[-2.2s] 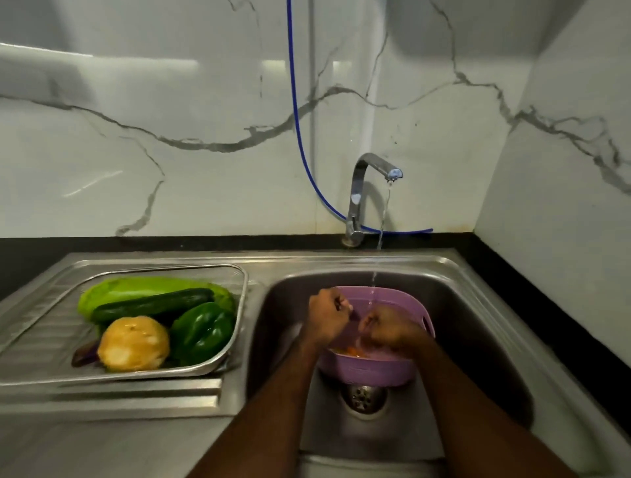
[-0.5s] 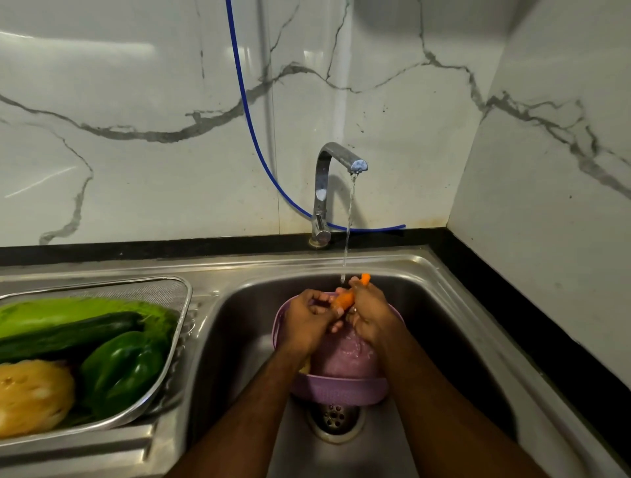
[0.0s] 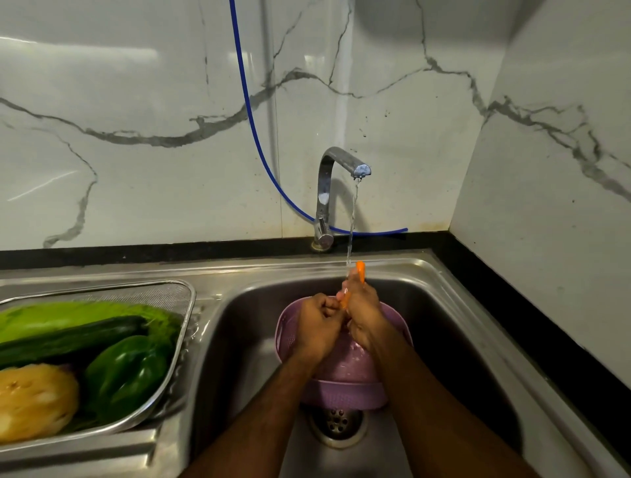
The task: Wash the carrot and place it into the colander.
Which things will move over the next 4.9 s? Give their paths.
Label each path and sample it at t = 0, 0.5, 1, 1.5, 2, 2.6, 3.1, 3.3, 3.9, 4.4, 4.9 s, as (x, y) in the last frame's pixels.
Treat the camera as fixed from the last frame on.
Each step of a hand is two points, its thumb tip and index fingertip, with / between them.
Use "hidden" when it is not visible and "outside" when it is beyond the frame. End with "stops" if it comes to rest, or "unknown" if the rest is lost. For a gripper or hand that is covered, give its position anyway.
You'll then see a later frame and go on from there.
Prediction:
orange carrot: (351, 290) (345, 285) (341, 284) (338, 291) (338, 285) (335, 289) (343, 287) (340, 290) (352, 286) (346, 277) (349, 275)
left hand: (346, 310)/(343, 310) (342, 299)/(349, 310) (338, 297)/(346, 310) (328, 288)/(342, 312) (331, 298)/(326, 300) (330, 295)/(338, 306) (337, 290)/(348, 303) (334, 283)/(345, 306) (339, 303)/(352, 311) (342, 301)/(341, 307) (340, 291)/(344, 306)
right hand: (353, 270)/(338, 284) (346, 263)/(329, 289) (341, 268)/(328, 283) (344, 259)/(332, 269) (338, 277)/(346, 258) (336, 268)/(327, 260) (343, 266)/(331, 263) (344, 264)/(333, 265) (354, 266)/(348, 265) (336, 274)/(338, 265) (339, 283)/(339, 261)

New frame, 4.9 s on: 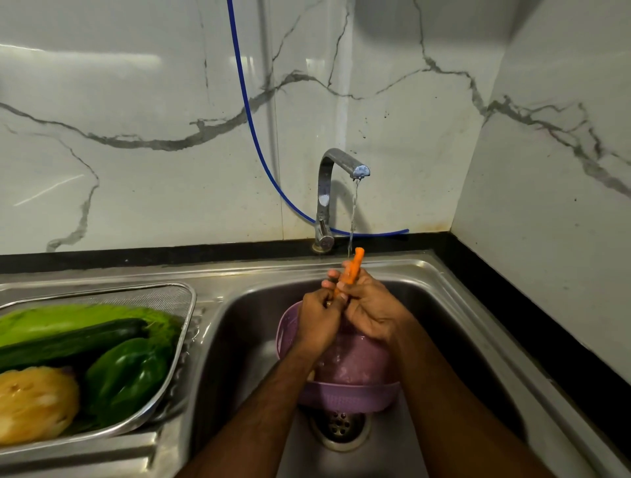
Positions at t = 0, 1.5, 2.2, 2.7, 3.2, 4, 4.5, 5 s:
orange carrot: (350, 277) (344, 279) (354, 289) (342, 296) (343, 288) (345, 282) (350, 282) (352, 282)
left hand: (341, 293)/(345, 307) (341, 287)/(362, 300) (341, 290)/(347, 312) (348, 305)/(341, 303) (338, 292)/(344, 294) (337, 284)/(342, 295) (336, 295)/(351, 304) (347, 299)/(349, 299)
right hand: (340, 284)/(340, 262) (347, 260)/(330, 271) (369, 250)/(351, 273) (354, 255)/(337, 270) (347, 262)/(340, 277) (346, 259)/(329, 272) (353, 266)/(348, 271) (357, 271)/(346, 274)

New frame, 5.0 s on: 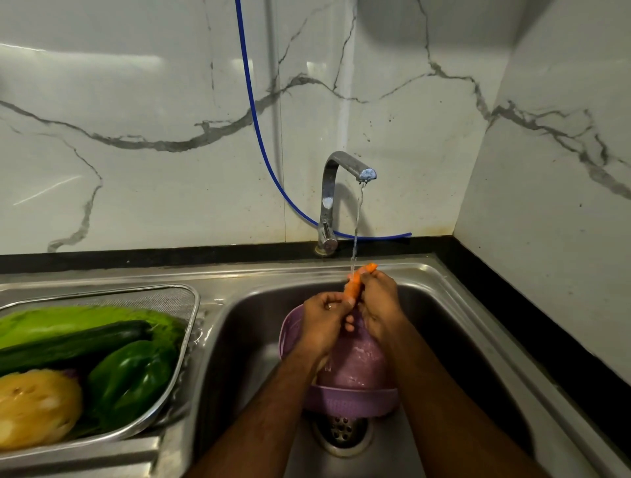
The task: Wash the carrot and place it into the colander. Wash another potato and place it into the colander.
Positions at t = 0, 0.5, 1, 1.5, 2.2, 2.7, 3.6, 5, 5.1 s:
orange carrot: (355, 285) (352, 299) (351, 290) (364, 287) (332, 293) (303, 281) (29, 330) (59, 324) (59, 324)
left hand: (350, 302)/(352, 302) (356, 316)/(344, 304) (350, 308)/(335, 303) (345, 304)/(346, 303) (327, 317)/(324, 300) (280, 301)/(264, 280) outside (320, 357)/(313, 345) (319, 357)/(313, 346)
right hand: (361, 274)/(349, 277) (355, 261)/(343, 280) (346, 282)/(354, 260) (376, 270)/(374, 265) (345, 279)/(338, 276) (296, 300)/(306, 276) (34, 328)/(51, 317) (347, 320)/(346, 327) (348, 317)/(345, 323)

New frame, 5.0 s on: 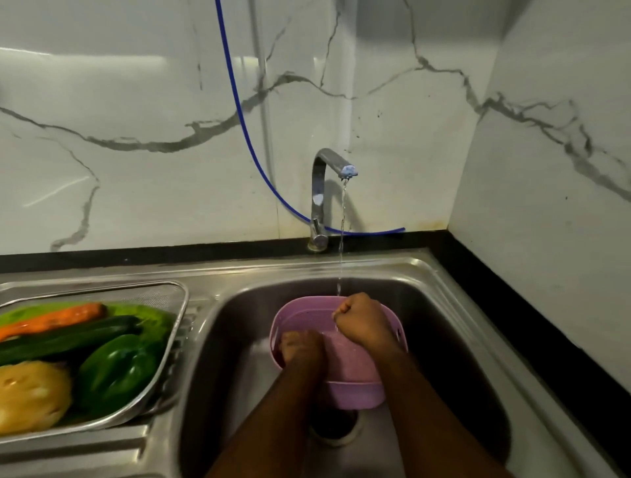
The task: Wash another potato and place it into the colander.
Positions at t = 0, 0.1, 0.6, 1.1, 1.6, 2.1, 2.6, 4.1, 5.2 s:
small yellow potato: hidden hidden (325, 319) (337, 291) (339, 290) (340, 299) (338, 289) (333, 287) (326, 283)
left hand: (313, 351)/(307, 339) (312, 351)/(306, 340) (328, 320)/(329, 316) (326, 276)/(335, 274) (341, 299)/(339, 286) (346, 312)/(347, 297) (342, 299)/(339, 287) (337, 290)/(332, 276) (335, 292)/(322, 277)
right hand: (337, 315)/(336, 321) (338, 311)/(335, 317) (358, 294)/(350, 299) (340, 286)/(330, 284) (343, 283)/(344, 285) (341, 277)/(344, 283) (338, 268)/(335, 269) (343, 267)/(339, 262) (340, 270)/(334, 257)

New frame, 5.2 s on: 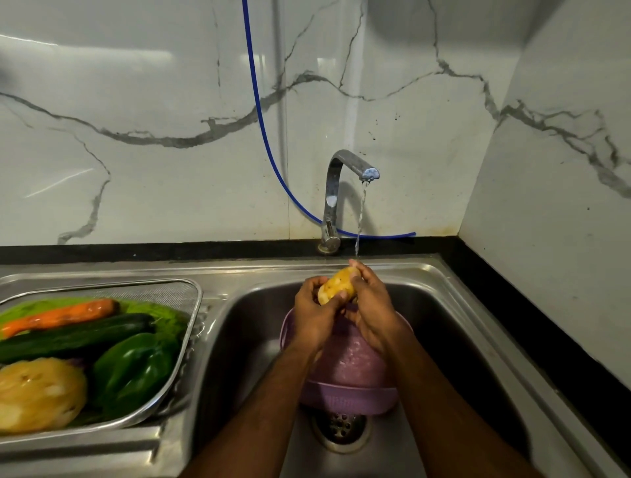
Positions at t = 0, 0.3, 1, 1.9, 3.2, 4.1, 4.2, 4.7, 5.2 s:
small yellow potato: (338, 286) (344, 286) (346, 291) (347, 301) (347, 296) (350, 287) (350, 285) (349, 284) (346, 290)
left hand: (347, 296)/(334, 280) (351, 297)/(337, 277) (353, 299)/(340, 277) (342, 303)/(350, 291) (354, 305)/(348, 291) (350, 298)/(350, 287) (348, 296)/(349, 289) (343, 288)/(347, 288) (344, 297)/(339, 278)
right hand: (353, 273)/(347, 260) (359, 270)/(350, 260) (350, 286)/(349, 282) (351, 283)/(344, 277) (351, 276)/(345, 273) (352, 282)/(350, 272) (344, 286)/(347, 271) (346, 282)/(350, 268) (364, 273)/(356, 272)

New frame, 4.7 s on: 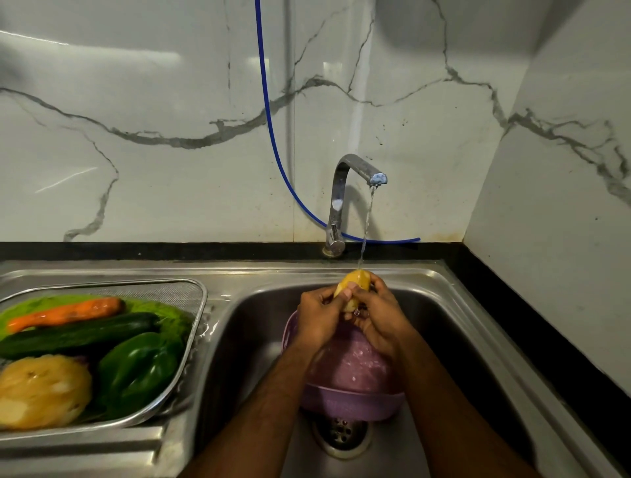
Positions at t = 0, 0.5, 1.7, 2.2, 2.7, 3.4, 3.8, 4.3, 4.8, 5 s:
left hand: (347, 292)/(352, 292) (348, 301)/(343, 281) (348, 299)/(354, 285) (357, 304)/(353, 290) (350, 290)/(353, 295) (356, 299)/(353, 298) (354, 301)/(348, 291) (350, 302)/(348, 287) (348, 305)/(351, 290) (340, 311)/(351, 292)
right hand: (350, 286)/(354, 273) (368, 277)/(360, 276) (352, 287)/(347, 277) (354, 280)/(353, 274) (370, 279)/(363, 276) (357, 282)/(354, 278) (356, 278)/(350, 281) (369, 287)/(361, 294) (363, 286)/(358, 293) (362, 284)/(355, 287)

